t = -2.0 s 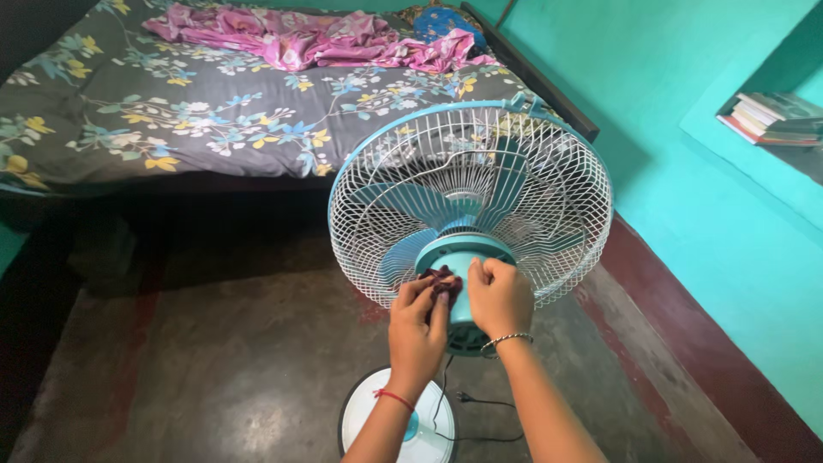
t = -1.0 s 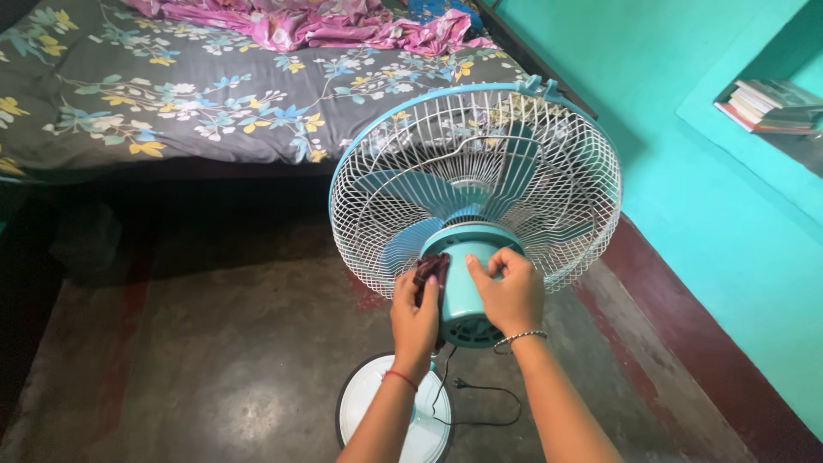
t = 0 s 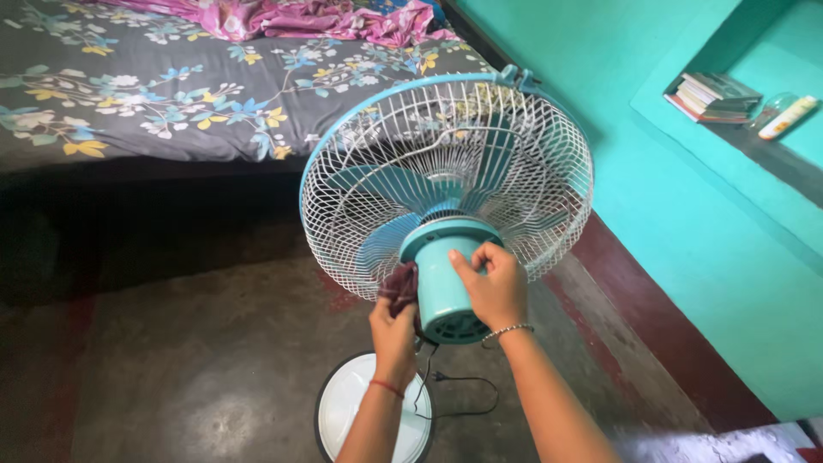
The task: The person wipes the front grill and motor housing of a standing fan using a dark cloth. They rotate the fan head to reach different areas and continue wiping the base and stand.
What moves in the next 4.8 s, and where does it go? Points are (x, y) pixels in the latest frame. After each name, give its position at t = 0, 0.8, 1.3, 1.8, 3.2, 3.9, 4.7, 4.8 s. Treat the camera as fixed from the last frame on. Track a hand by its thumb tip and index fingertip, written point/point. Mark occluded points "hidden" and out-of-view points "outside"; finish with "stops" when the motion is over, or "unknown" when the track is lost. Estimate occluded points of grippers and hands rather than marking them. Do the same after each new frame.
dark maroon cloth: (401, 287) (413, 317) (453, 328) (466, 316) (458, 327) (492, 331) (470, 313) (463, 312)
turquoise standing fan: (450, 237) (450, 237) (446, 228) (453, 229) (472, 239) (482, 232) stops
left hand: (415, 305)/(406, 268) (406, 325)/(408, 290) (452, 363)/(443, 319) (473, 345)/(473, 307) (470, 347)/(452, 314) (502, 352)/(501, 332) (481, 343)/(494, 314) (473, 344)/(486, 318)
right hand: (452, 253)/(478, 274) (452, 254)/(476, 275) (445, 244)/(445, 238) (455, 256)/(434, 245) (494, 287)/(454, 266) (483, 297)/(466, 261) (483, 302)/(470, 268) (486, 308)/(468, 269)

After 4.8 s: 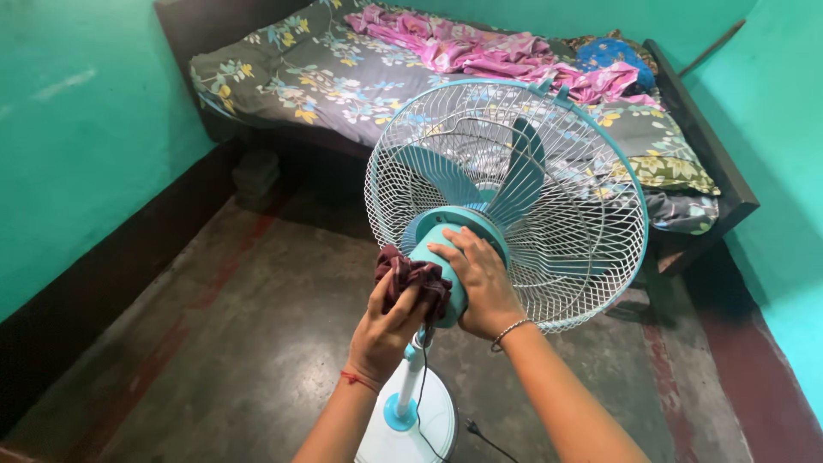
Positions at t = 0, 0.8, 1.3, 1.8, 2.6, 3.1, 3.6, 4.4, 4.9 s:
dark maroon cloth: (415, 280) (425, 319) (394, 307) (423, 303) (423, 301) (392, 313) (445, 337) (451, 325) (421, 348)
left hand: (413, 312)/(429, 295) (428, 336)/(433, 321) (402, 317)/(384, 291) (439, 338)/(436, 302) (412, 338)/(429, 312) (393, 348)/(398, 320) (449, 340)/(436, 322) (455, 360)/(461, 323) (419, 351)/(405, 315)
right hand: (449, 302)/(432, 247) (445, 302)/(432, 245) (453, 297)/(435, 246) (441, 301)/(431, 245) (447, 294)/(435, 242) (447, 300)/(432, 244) (436, 304)/(431, 244) (442, 281)/(433, 242) (443, 322)/(476, 283)

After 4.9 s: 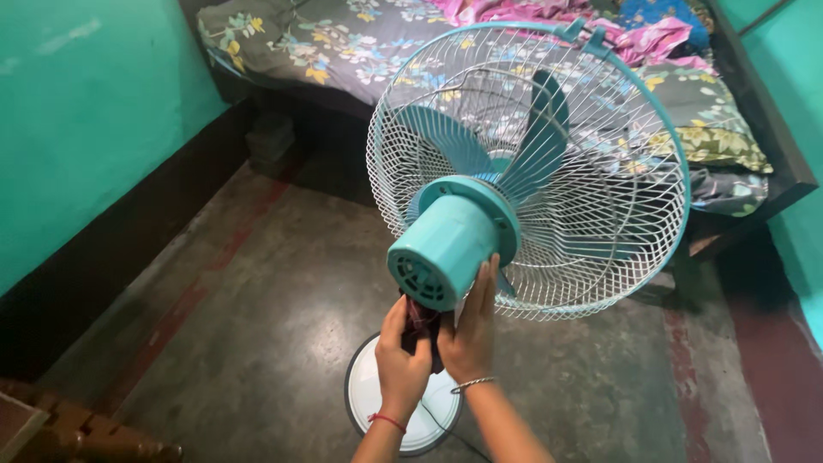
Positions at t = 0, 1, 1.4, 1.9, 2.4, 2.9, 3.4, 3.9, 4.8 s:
dark maroon cloth: (423, 329) (441, 343) (436, 342) (449, 344) (413, 384) (410, 435) (418, 436) (436, 437) (443, 418)
black power cord with plug: (445, 430) (445, 430) outside (443, 454) (400, 456) (400, 384) (416, 411) (421, 443) outside
left hand: (420, 333)/(408, 293) (418, 320)/(435, 309) (401, 310)/(428, 307) (436, 308)/(446, 303) (414, 363)/(424, 362) (423, 402)/(433, 405) (434, 415)/(422, 401) (449, 408)/(439, 395) (455, 400)/(435, 386)
right hand: (448, 304)/(487, 265) (448, 353)/(445, 351) (454, 357)/(454, 354) (460, 368)/(462, 366) (446, 329)/(433, 329) (457, 311)/(450, 314) (500, 304)/(482, 302) (501, 281)/(489, 282) (509, 300)/(476, 301)

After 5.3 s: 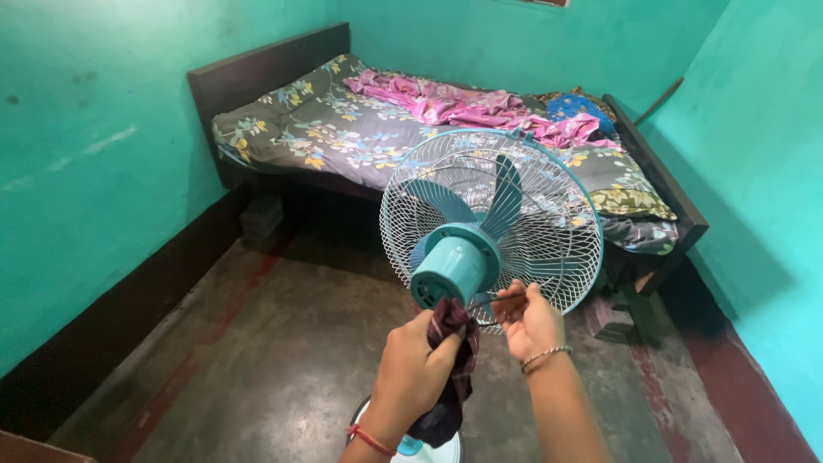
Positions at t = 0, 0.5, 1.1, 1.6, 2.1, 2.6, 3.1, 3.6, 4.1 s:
dark maroon cloth: (451, 361) (434, 361) (368, 315) (348, 319) (363, 357) (436, 388) (521, 343) (484, 350) (467, 331)
black power cord with plug: (489, 301) (480, 302) (411, 238) (401, 251) (402, 242) (469, 255) (477, 286) (476, 276) (475, 274)
left hand: (456, 331)/(449, 329) (438, 331)/(434, 330) (353, 282)/(357, 286) (332, 291)/(334, 297) (353, 328)/(348, 341) (441, 372)/(441, 370) (524, 328)/(516, 324) (489, 321)/(477, 325) (467, 302)/(458, 306)
right hand: (534, 283)/(514, 284) (528, 272)/(509, 274) (492, 292)/(490, 281) (497, 286)/(505, 286) (463, 249)/(462, 245) (483, 273)/(477, 248) (528, 318)/(510, 323) (521, 284)/(512, 281) (515, 249)/(503, 254)

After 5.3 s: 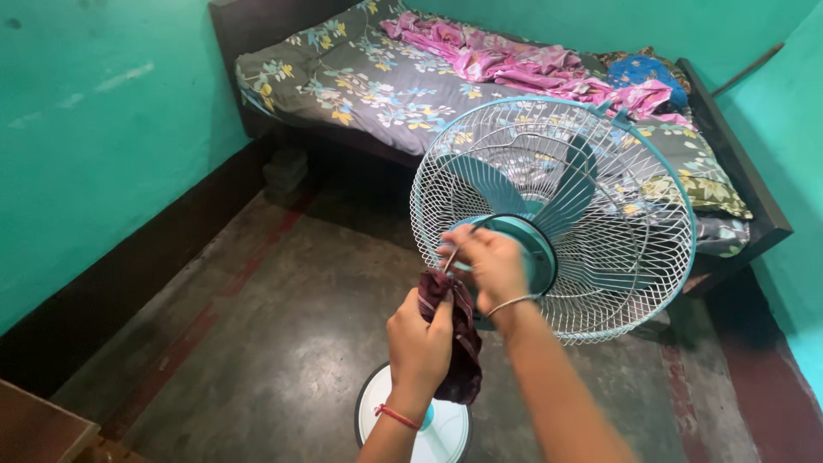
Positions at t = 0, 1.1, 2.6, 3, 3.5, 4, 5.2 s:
dark maroon cloth: (454, 332) (395, 330) (525, 389) (551, 380) (557, 392) (533, 392) (475, 354)
black power cord with plug: (458, 250) (465, 232) (511, 277) (513, 281) (511, 275) (515, 279) (522, 270)
left hand: (446, 292)/(444, 301) (377, 295)/(385, 300) (511, 351)/(517, 357) (551, 356)/(532, 345) (566, 371)/(550, 359) (537, 356)/(523, 345) (474, 312)/(469, 316)
right hand: (459, 234)/(451, 238) (536, 292)/(529, 265) (552, 355)/(547, 345) (549, 338)/(531, 336) (540, 300)/(533, 309) (565, 292)/(558, 291) (567, 238)/(562, 240)

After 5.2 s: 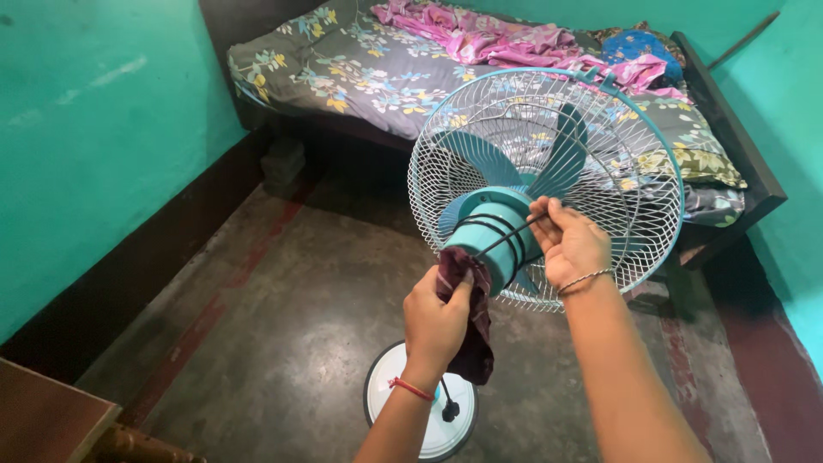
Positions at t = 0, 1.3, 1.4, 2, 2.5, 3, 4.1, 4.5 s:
dark maroon cloth: (468, 311) (351, 296) (348, 300) (325, 320) (390, 345) (485, 349) (522, 328) (511, 319)
black power cord with plug: (511, 233) (460, 217) (460, 212) (442, 232) (436, 247) (439, 239) (500, 231) (489, 231)
left hand: (465, 271)/(461, 277) (325, 268)/(335, 268) (321, 276)/(330, 274) (302, 303)/(307, 304) (382, 320)/(375, 327) (484, 336)/(480, 329) (533, 301)/(523, 299) (520, 296)/(509, 298)
right hand: (552, 202)/(548, 204) (521, 216)/(523, 210) (512, 199)/(517, 196) (489, 222)/(467, 214) (453, 226)/(445, 229) (447, 227)/(447, 222) (545, 248)/(533, 249) (539, 240)/(524, 247)

